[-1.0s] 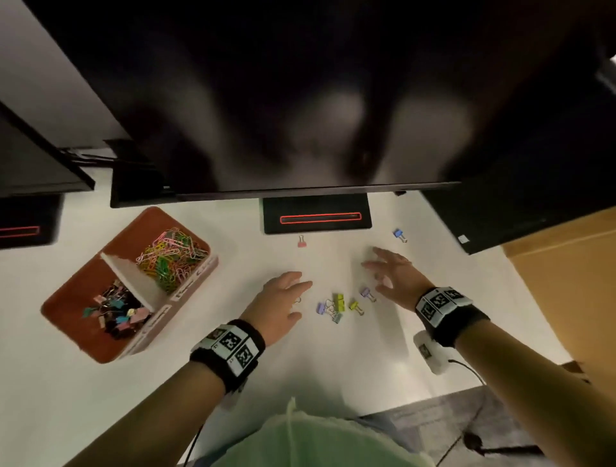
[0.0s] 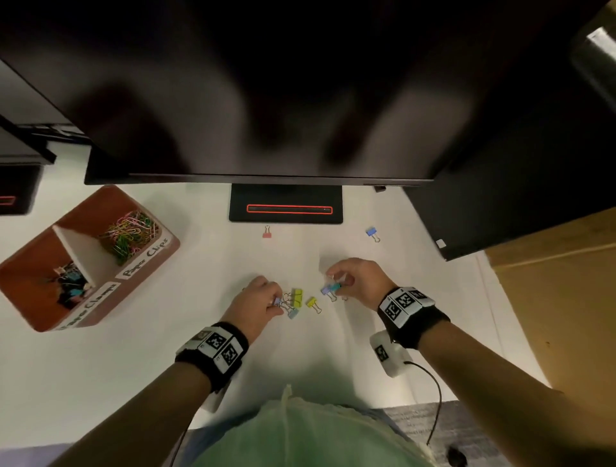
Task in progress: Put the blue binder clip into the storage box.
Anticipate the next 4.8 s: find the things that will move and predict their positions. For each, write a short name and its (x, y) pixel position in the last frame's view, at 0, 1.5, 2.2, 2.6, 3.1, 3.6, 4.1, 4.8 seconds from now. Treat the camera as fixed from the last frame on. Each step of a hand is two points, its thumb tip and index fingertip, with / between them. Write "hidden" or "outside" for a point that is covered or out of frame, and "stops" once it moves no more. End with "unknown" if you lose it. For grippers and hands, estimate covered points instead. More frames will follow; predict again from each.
blue binder clip: (372, 233) (372, 233) (372, 233) (362, 250) (349, 273) (335, 299) hidden hidden
pink binder clip: (267, 233) (267, 233) (267, 233) (267, 233) (263, 263) (258, 295) hidden hidden
lime green binder clip: (296, 298) (263, 288) outside hidden hidden hidden hidden hidden
lavender binder clip: (278, 301) (237, 290) hidden hidden hidden hidden hidden hidden
purple and teal binder clips: (330, 290) (315, 301) (35, 288) hidden hidden hidden hidden hidden
left hand: (282, 310)/(279, 300) (260, 291)/(255, 289) outside (231, 267)/(233, 238) (268, 265)/(268, 261) (270, 301)/(269, 282) (269, 313)/(272, 311) (284, 319)/(287, 313)
right hand: (337, 294)/(328, 276) (317, 302)/(305, 289) (37, 303)/(24, 266) (313, 241)/(313, 221) (361, 261)/(354, 258) (331, 302)/(314, 287) (319, 311)/(315, 306) (327, 312)/(322, 311)

